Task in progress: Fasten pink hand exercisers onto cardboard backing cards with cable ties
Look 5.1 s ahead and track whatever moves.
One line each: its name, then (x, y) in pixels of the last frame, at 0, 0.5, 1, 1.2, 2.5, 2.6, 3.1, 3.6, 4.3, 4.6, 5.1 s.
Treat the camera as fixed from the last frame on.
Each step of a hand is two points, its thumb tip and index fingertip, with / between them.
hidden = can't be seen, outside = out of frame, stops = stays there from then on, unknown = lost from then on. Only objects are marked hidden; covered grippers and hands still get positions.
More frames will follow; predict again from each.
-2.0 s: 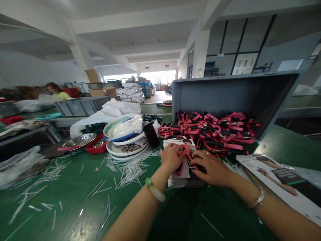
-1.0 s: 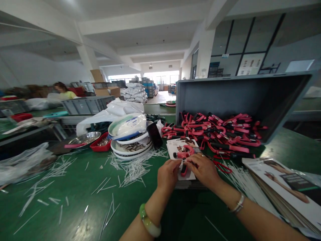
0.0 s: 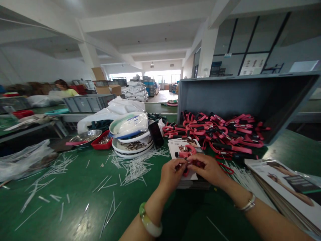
red-handled scissors: (225, 167) (225, 167) (225, 167) (225, 167) (220, 165) (219, 164) (223, 163) (220, 163) (205, 158) stops
white cable tie: (186, 162) (194, 161) (184, 159) (184, 163) (185, 157) (185, 157) hidden hidden hidden hidden hidden
left hand: (185, 164)/(188, 164) (188, 164)/(189, 162) (184, 164)/(180, 162) (183, 166)/(180, 163) (182, 167)/(186, 164) (181, 168)/(185, 164) (181, 167)/(185, 164) (183, 164)/(186, 163) (191, 156)/(191, 160) stops
right hand: (188, 166)/(185, 163) (202, 155)/(200, 159) (188, 159)/(187, 164) (189, 163)/(189, 167) (223, 162)/(219, 159) (222, 164)/(219, 161) (224, 165)/(218, 162) (217, 168)/(211, 154) (210, 158)/(201, 152) (210, 157)/(199, 152) (206, 159)/(200, 155)

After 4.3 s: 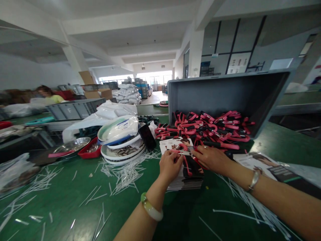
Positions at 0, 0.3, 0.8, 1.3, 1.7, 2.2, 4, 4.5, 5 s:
pink and black hand exerciser: (184, 156) (183, 156) (183, 156) (181, 157) (180, 157) (179, 157) (61, 215) stops
printed cardboard backing card: (182, 159) (182, 159) (182, 159) (177, 160) (177, 160) (177, 160) (69, 209) stops
red-handled scissors: (195, 157) (193, 157) (193, 157) (197, 165) (193, 159) (187, 154) (217, 160) stops
white cable tie: hidden hidden hidden hidden hidden hidden hidden (220, 154) (212, 153)
left hand: (182, 156)/(181, 161) (182, 156)/(181, 161) (181, 155)/(180, 159) (170, 159)/(166, 157) (174, 162)/(172, 163) (173, 161)/(172, 161) (133, 186)/(131, 180) (168, 156)/(162, 158) (178, 164)/(172, 152)
right hand: (200, 156)/(191, 152) (200, 155)/(189, 152) (196, 158)/(190, 155) (197, 172)/(193, 165) (189, 173)/(190, 164) (187, 167)/(185, 161) (222, 178)/(218, 176) (223, 161)/(223, 164) (210, 152)/(213, 155)

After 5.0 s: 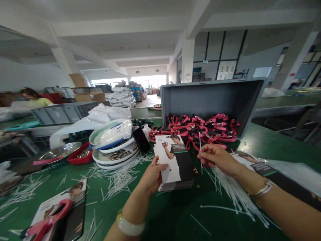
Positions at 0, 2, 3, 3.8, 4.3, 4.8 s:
printed cardboard backing card: (175, 161) (165, 155) (169, 159) (173, 160) stops
white cable tie: (223, 208) (223, 208) (223, 208) (223, 208) (223, 208) (201, 194)
left hand: (170, 165)/(165, 154) (158, 160)/(162, 153) (160, 161)/(161, 155) (167, 163)/(167, 158) (167, 159)/(163, 150) (164, 169)/(159, 160)
right hand: (198, 152)/(201, 154) (166, 148)/(164, 150) (174, 142)/(170, 139) (171, 150)/(168, 152) (214, 182)/(207, 182) (216, 198)/(212, 203)

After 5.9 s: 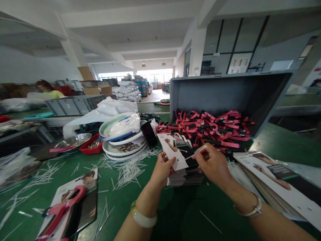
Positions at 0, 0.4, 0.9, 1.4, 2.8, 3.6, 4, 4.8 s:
printed cardboard backing card: (178, 152) (179, 151) (183, 152) (180, 152) (174, 145) (173, 150) (176, 151) (182, 155)
white cable tie: (196, 154) (195, 154) (192, 159) hidden (166, 156) (171, 161) (167, 154) hidden
left hand: (175, 157)/(169, 154) (178, 155)/(171, 152) (184, 161)/(182, 157) (184, 161)/(181, 157) (185, 150)/(184, 154) (176, 164)/(175, 164) (165, 151)/(165, 155) (175, 163)/(172, 152)
right hand: (196, 152)/(198, 155) (195, 153)/(196, 155) (191, 157)/(193, 158) (195, 172)/(187, 162) (190, 156)/(188, 152) (186, 167)/(177, 162) (181, 168)/(178, 162) (213, 124)/(213, 117)

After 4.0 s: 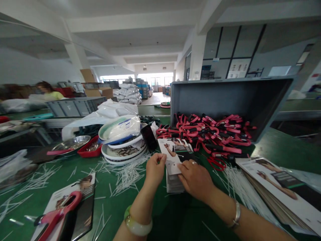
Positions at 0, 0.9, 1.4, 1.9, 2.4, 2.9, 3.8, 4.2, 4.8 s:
printed cardboard backing card: (178, 156) (184, 160) (183, 161) (183, 162) stops
pink and black hand exerciser: hidden (217, 131) (187, 143) (181, 159) stops
left hand: (165, 156)/(166, 159) (176, 169)/(173, 157) (176, 170)/(173, 158) unknown
right hand: (182, 174)/(179, 167) (215, 129)/(215, 122) (187, 146)/(182, 140) (198, 164)/(186, 162) (182, 157)/(180, 159) (180, 151)/(180, 156) (179, 153)/(180, 154) (181, 152)/(177, 149) (181, 154)/(180, 157)

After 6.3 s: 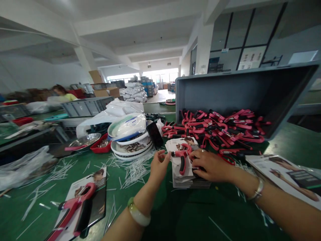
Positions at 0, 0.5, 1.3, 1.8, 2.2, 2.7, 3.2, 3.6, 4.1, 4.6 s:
white cable tie: (176, 159) (180, 159) (181, 158) (182, 159) (183, 158) (188, 154) (182, 157) (184, 156) (184, 155) hidden
left hand: (170, 152)/(166, 150) (177, 160)/(180, 158) (176, 161)/(181, 159) (181, 160)/(183, 158) (182, 161)/(184, 160) (184, 167)/(182, 159) (177, 161)/(174, 158) (179, 159)/(177, 158) (179, 158)/(176, 160) (180, 160)/(176, 161)
right hand: (195, 168)/(193, 170) (183, 159)/(182, 161) (183, 159)/(183, 163) (183, 161)/(183, 161) (186, 158)/(185, 161) (193, 153)/(192, 155) (186, 162)/(186, 166) (188, 159)/(188, 164) (187, 166)/(185, 169) unknown

